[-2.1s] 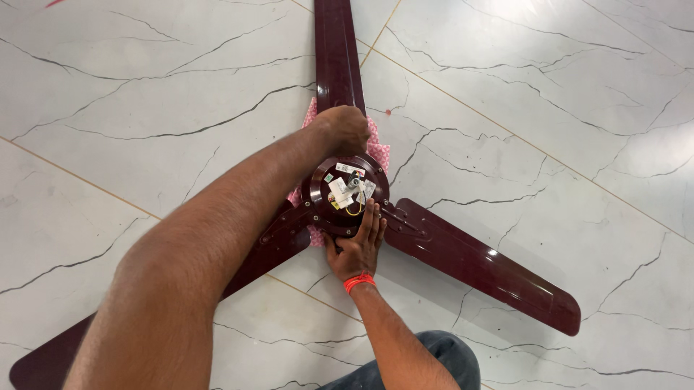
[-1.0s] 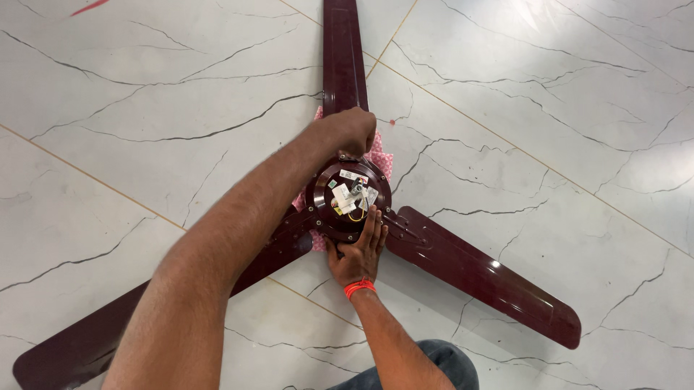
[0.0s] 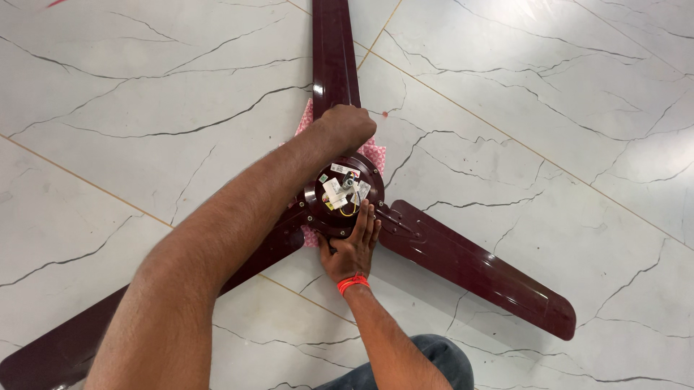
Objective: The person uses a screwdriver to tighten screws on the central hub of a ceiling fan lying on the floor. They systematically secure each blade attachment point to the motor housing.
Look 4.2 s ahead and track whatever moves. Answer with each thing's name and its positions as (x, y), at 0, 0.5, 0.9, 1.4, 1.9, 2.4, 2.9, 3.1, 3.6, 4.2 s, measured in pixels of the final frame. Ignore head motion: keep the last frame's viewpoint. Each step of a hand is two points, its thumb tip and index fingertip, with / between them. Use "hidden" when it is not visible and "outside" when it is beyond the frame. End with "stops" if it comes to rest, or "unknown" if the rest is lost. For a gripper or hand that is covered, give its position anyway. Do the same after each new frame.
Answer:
small metal wrench: hidden hidden hidden hidden hidden (349, 146) (340, 127) (341, 138) hidden hidden
left hand: (345, 144)/(352, 138) (347, 145)/(354, 137) (349, 139)/(354, 134) (350, 146)/(357, 136) (348, 145)/(354, 136) (382, 128)/(370, 135) (340, 75)/(349, 95) (356, 69)/(366, 100) (391, 111)/(358, 131) (364, 138)/(350, 140)

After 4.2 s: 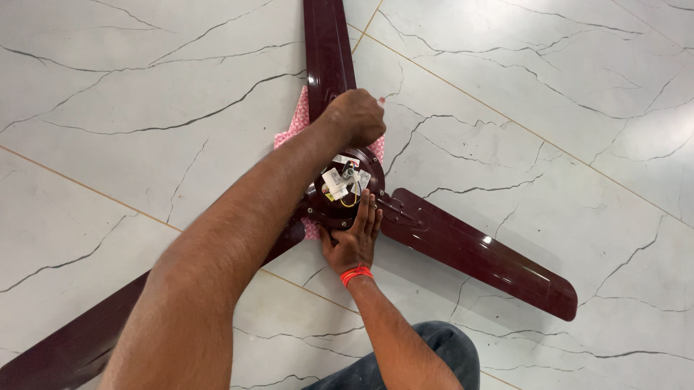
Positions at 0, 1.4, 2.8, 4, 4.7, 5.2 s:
small metal wrench: hidden hidden hidden (352, 131) (367, 124) (366, 126)
left hand: (367, 128)/(352, 130) (366, 137)/(372, 129) (355, 141)/(357, 138) (364, 100)/(374, 84) (382, 125)/(377, 116) (372, 122)/(378, 109)

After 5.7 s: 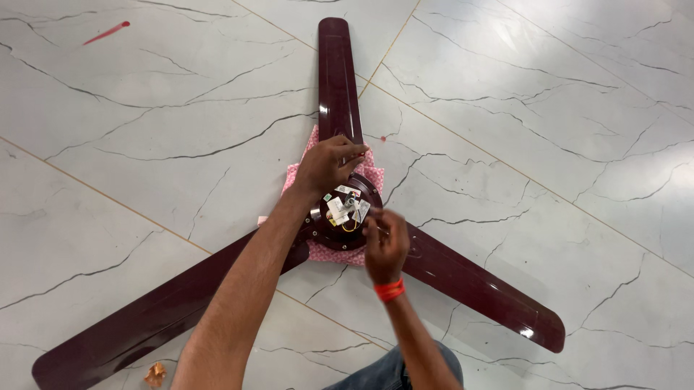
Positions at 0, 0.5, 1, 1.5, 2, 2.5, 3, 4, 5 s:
left hand: (362, 160)/(366, 151) (342, 157)/(340, 146) (331, 143)/(318, 150) (328, 143)/(323, 143) (331, 141)/(321, 135) stops
right hand: (369, 218)/(373, 210) (369, 159)/(365, 153) (363, 169)/(373, 165) (367, 166)/(376, 166) (361, 165)/(368, 161) (363, 165)/(366, 165) (359, 164)/(364, 157) (366, 165)/(365, 160) (367, 154)/(365, 157)

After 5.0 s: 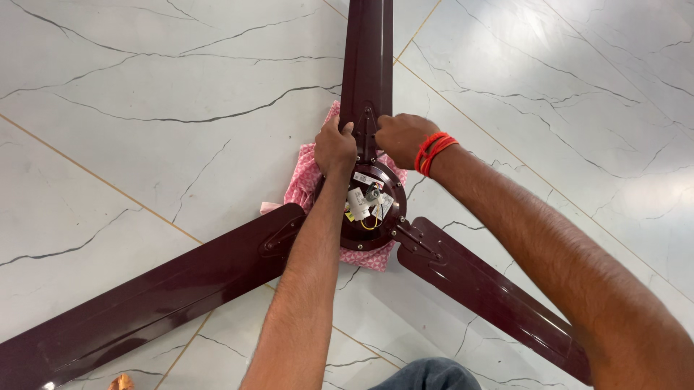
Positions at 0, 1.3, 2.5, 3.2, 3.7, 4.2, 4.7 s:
right hand: (397, 147)/(395, 150) (382, 157)/(392, 154) (381, 154)/(389, 148) (379, 156)/(396, 146) (376, 152)/(378, 155) (377, 153)/(392, 160) (402, 148)/(404, 153)

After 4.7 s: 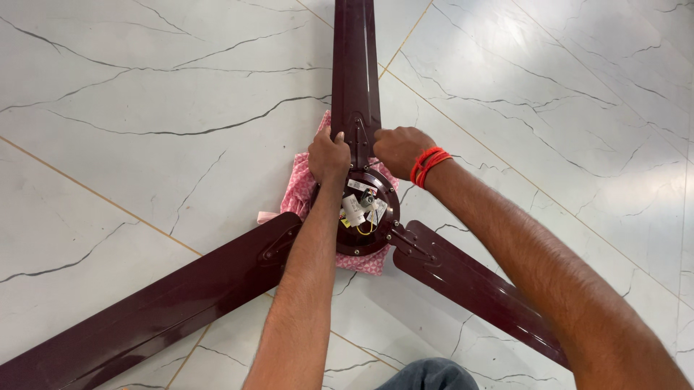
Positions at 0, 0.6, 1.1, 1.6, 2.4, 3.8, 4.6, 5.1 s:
small metal wrench: (374, 163) (371, 163) (369, 164) (365, 163) hidden (424, 210) (420, 217) (415, 212)
left hand: (342, 132)/(329, 129) (339, 134)/(327, 128) (337, 135)/(323, 129) (337, 134)/(323, 131) (357, 183)/(349, 162) (375, 259)/(363, 225) (376, 258)/(364, 225) (375, 258)/(369, 226)
right hand: (393, 153)/(395, 158) (374, 159)/(375, 156) (381, 159)/(388, 165) (379, 159)/(383, 162) (380, 158)/(385, 158) (433, 216)/(436, 210) (424, 222)/(443, 222) (431, 213)/(436, 215)

